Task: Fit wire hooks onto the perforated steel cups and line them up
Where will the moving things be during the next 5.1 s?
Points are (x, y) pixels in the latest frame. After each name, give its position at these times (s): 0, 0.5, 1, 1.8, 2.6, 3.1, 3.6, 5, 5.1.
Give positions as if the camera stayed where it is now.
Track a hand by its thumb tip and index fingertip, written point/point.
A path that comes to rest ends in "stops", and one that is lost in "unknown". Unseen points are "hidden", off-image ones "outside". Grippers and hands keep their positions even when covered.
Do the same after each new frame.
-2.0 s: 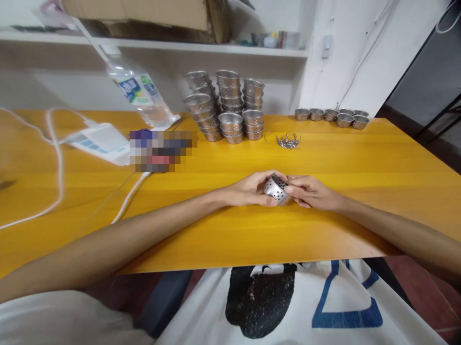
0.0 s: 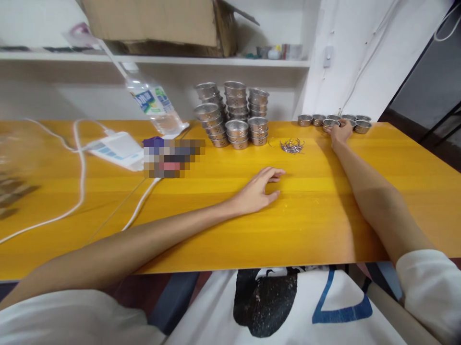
perforated steel cup: (258, 124) (258, 124) (258, 103) (274, 172) (275, 173) (275, 173) (279, 180) (283, 181) (284, 182)
thin wire hook: (271, 145) (271, 145) (271, 145) (271, 145) (270, 147) (265, 153) (259, 158) (283, 165) (284, 168)
left hand: (279, 193)/(285, 177) (280, 193)/(284, 177) (278, 185)/(273, 164) (282, 186)/(273, 163) (283, 188)/(274, 166) (282, 189)/(274, 165) (279, 194)/(281, 168) (286, 188)/(281, 168) (287, 190)/(282, 177)

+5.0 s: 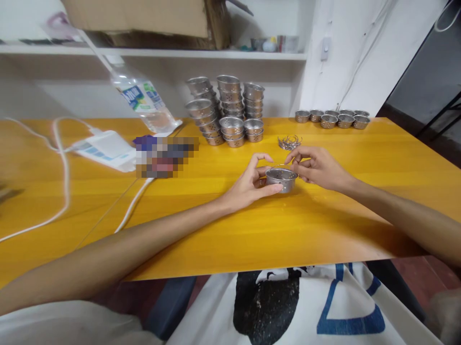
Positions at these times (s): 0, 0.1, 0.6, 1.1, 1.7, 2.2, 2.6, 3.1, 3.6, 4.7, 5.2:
perforated steel cup: (281, 180) (282, 181) (276, 179) (267, 182) stops
thin wire hook: (280, 166) (281, 169) (284, 168) (273, 176) stops
left hand: (284, 187)/(279, 166) (285, 189)/(280, 175) (276, 181)/(279, 174) (280, 196)/(275, 175) (278, 196)/(273, 177) (275, 195)/(271, 175) (274, 196)/(270, 175) (272, 197)/(270, 176) stops
right hand: (287, 169)/(287, 167) (284, 171)/(287, 170) (282, 168)/(286, 171) (275, 178)/(283, 185) (275, 186)/(282, 190) (274, 182)/(281, 189) (271, 184)/(280, 191) (273, 185)/(278, 190) (272, 188)/(279, 188) (273, 184)/(279, 187) (275, 191)/(281, 189)

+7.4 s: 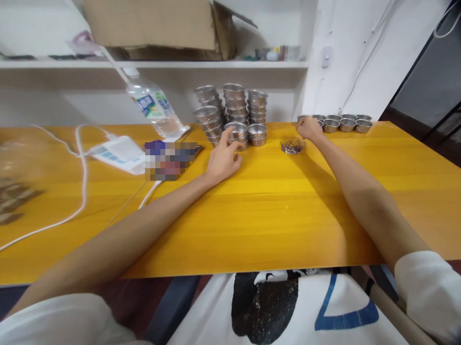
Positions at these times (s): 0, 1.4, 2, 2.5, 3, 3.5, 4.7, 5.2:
perforated steel cup: (257, 130) (257, 130) (257, 129) (261, 137) (276, 186) (275, 186) (281, 187) (281, 187)
thin wire hook: hidden hidden hidden hidden hidden (282, 170) (274, 177) (274, 177)
left hand: (240, 155)/(243, 150) (242, 159)/(248, 139) (242, 158)/(248, 144) (253, 160)/(252, 139) (277, 201)/(282, 167) (271, 196)/(279, 168) (272, 200)/(284, 175) (273, 199)/(285, 177)

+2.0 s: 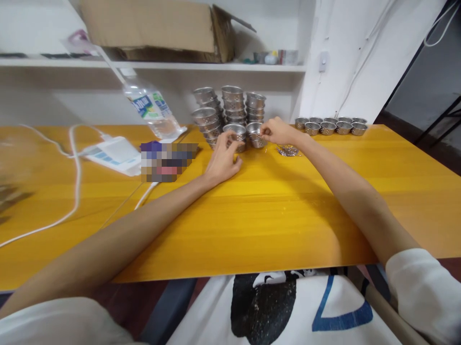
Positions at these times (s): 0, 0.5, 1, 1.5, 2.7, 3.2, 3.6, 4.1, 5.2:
perforated steel cup: (255, 130) (259, 140) (275, 187) stops
thin wire hook: hidden hidden hidden (279, 171) (272, 178) stops
left hand: (240, 159)/(246, 145) (250, 162)/(250, 140) (275, 203)/(279, 168) (268, 198)/(276, 170) (269, 201)/(281, 176) stops
right hand: (265, 137)/(261, 140) (269, 135)/(267, 136) (267, 140)/(268, 142) (286, 177)/(283, 179) (281, 178)/(270, 182) (279, 178)/(269, 180) (277, 173)/(270, 178) (281, 181)/(274, 184) (278, 176)/(270, 182)

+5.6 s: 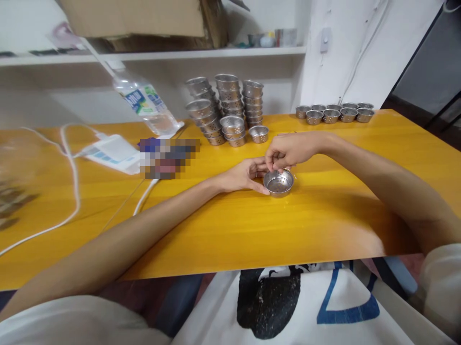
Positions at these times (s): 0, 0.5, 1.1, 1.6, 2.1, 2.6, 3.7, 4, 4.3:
perforated steel cup: (279, 182) (278, 182) (276, 178) (268, 168) (262, 159) (255, 155) (253, 160) stops
thin wire hook: (273, 172) (272, 172) (270, 162) (267, 153) (265, 150) (259, 146) (254, 153) stops
left hand: (272, 196)/(283, 169) (270, 195)/(280, 167) (271, 192)/(276, 172) (270, 180)/(273, 160) (259, 162)/(267, 159) (252, 154)/(261, 148) (259, 168)/(258, 152) stops
right hand: (280, 168)/(271, 175) (279, 169)/(270, 175) (281, 162)/(267, 159) (257, 147)/(268, 156) (262, 150)/(268, 155) (258, 148)/(261, 156) (251, 159)/(258, 160) (253, 160)/(258, 161) (255, 159)/(260, 161)

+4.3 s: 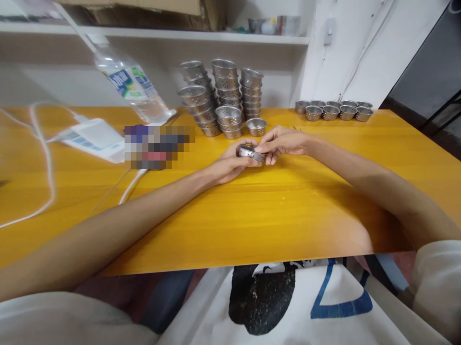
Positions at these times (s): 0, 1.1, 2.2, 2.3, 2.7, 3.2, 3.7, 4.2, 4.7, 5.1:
perforated steel cup: (250, 154) (303, 108) hidden hidden (296, 111) stops
thin wire hook: hidden hidden hidden hidden hidden hidden (281, 132) (282, 122) (286, 94) (285, 85)
left hand: (259, 164)/(258, 146) (259, 160)/(254, 142) (261, 161)/(258, 146) (260, 161)/(258, 146) (259, 162)/(257, 145) (248, 153)/(249, 142) (234, 146)/(239, 136) (237, 148)/(240, 122) (239, 149)/(242, 123) (234, 132)/(236, 122)
right hand: (252, 152)/(257, 155) (305, 111)/(311, 106) unknown

